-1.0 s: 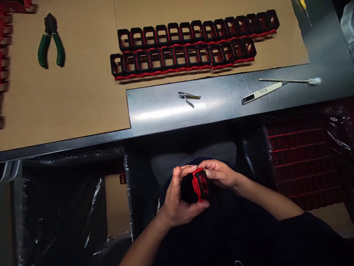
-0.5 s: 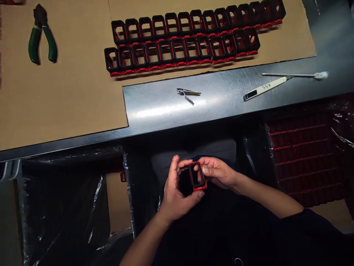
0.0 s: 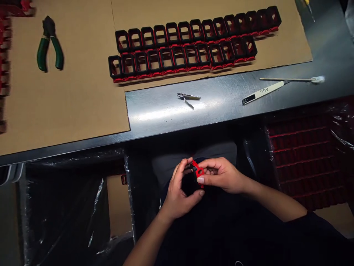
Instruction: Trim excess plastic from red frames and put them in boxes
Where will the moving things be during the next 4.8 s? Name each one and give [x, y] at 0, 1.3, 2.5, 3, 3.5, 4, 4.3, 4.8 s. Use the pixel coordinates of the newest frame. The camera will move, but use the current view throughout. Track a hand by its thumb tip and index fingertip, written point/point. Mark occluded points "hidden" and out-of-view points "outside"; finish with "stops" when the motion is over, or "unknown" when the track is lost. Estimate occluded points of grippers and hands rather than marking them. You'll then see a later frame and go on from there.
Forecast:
red and black plastic frame: [197, 174] [186, 178] [194, 179] [194, 179] [189, 181] [178, 184] [178, 186] [182, 189]
metal nail clipper: [188, 98] [190, 96] [211, 180] [210, 181] [205, 183] [200, 174] [199, 168] [194, 109]
left hand: [201, 189]/[186, 158] [193, 186]/[176, 164] [199, 189]/[189, 162] [200, 192]/[191, 165] [197, 194]/[183, 167] [191, 195]/[170, 175] [192, 196]/[169, 177] [194, 192]/[170, 188]
right hand: [196, 181]/[192, 175] [188, 102]/[196, 94] [207, 191]/[205, 189] [207, 193]/[204, 191] [205, 189]/[203, 189] [203, 183]/[205, 182] [202, 175]/[204, 174] [198, 123]/[198, 116]

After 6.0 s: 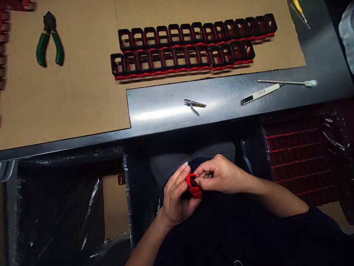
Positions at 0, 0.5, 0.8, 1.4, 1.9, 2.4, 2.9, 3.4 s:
red and black plastic frame: [194, 186] [195, 185] [195, 186] [194, 185] [185, 184] [173, 183] [177, 181] [177, 176]
left hand: [199, 188]/[189, 183] [199, 190]/[190, 181] [199, 191]/[188, 179] [200, 190]/[189, 177] [197, 195]/[177, 172] [189, 194]/[171, 166] [196, 189]/[174, 167] [193, 187]/[173, 166]
right hand: [197, 182]/[192, 185] [197, 184]/[192, 184] [201, 183]/[192, 185] [201, 182]/[195, 183] [201, 178]/[191, 177] [193, 188]/[197, 186] [192, 193]/[183, 185] [194, 181]/[185, 176]

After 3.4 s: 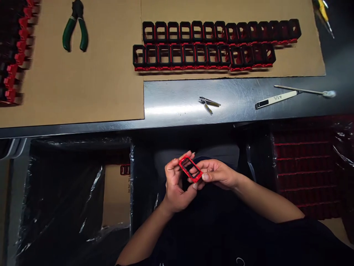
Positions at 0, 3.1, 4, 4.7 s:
red and black plastic frame: [190, 168] hidden [125, 170] [125, 170]
red and black plastic frame: [284, 31] hidden [198, 167] [199, 169]
red and black plastic frame: [295, 30] hidden [191, 184] [191, 182]
left hand: [199, 183]/[181, 161] [201, 165]/[201, 147] [202, 180]/[201, 181] [203, 180]/[204, 178]

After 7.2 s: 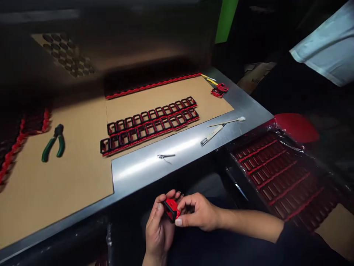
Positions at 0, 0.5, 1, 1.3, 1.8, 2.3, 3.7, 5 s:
red and black plastic frame: [171, 209] [179, 218] [179, 221] [182, 226] [182, 220] [180, 224] [171, 227] [171, 225]
left hand: [162, 202]/[166, 196] [189, 235]/[173, 198] [189, 237]/[176, 201] [192, 242]/[178, 204] [187, 238]/[178, 205] [188, 236]/[175, 207] [175, 247]/[171, 213] [161, 232]/[180, 217]
right hand: [174, 229]/[176, 220] [185, 232]/[183, 233] [184, 239]/[184, 240] [187, 226]/[183, 226] [184, 227]/[182, 227] [185, 231]/[183, 234] [186, 226]/[180, 224] [184, 222]/[178, 219]

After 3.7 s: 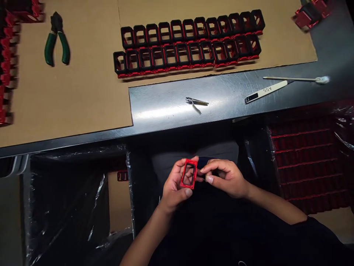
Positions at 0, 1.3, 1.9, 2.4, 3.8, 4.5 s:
red and black plastic frame: [189, 174] [188, 171] [188, 170] [190, 171] [196, 174] [196, 177]
left hand: [192, 191]/[189, 162] [178, 175]/[197, 168] [177, 169]/[199, 166] [197, 184]/[185, 162] [195, 182]/[179, 161] [198, 187]/[180, 160]
right hand: [205, 178]/[200, 174] [202, 173]/[195, 169] [202, 170]/[194, 168] [200, 172]/[194, 169] [197, 170]/[194, 171] [200, 169]/[200, 173]

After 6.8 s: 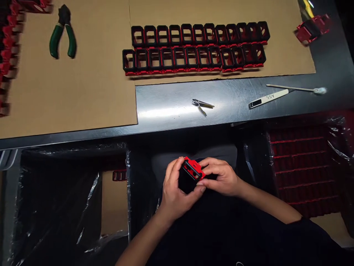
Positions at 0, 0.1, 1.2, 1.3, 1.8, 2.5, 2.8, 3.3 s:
metal nail clipper: [202, 105] [202, 105] [202, 105] [202, 105] [202, 105] [216, 182] [213, 182] [211, 181]
red and black plastic frame: [193, 169] [193, 172] [189, 175] [189, 176] [187, 181] [200, 183] [197, 182] [197, 179]
left hand: [202, 183]/[184, 157] [203, 184]/[184, 157] [198, 183]/[181, 159] [199, 186]/[185, 160] [195, 200]/[182, 166] [208, 195]/[194, 164] [205, 194]/[191, 164] [206, 193]/[191, 163]
right hand: [198, 185]/[196, 181] [197, 186]/[196, 182] [197, 180]/[199, 182] [195, 183]/[197, 184] [202, 121]/[204, 109] [214, 194]/[211, 194] [211, 195]/[210, 194] [211, 192]/[208, 192]

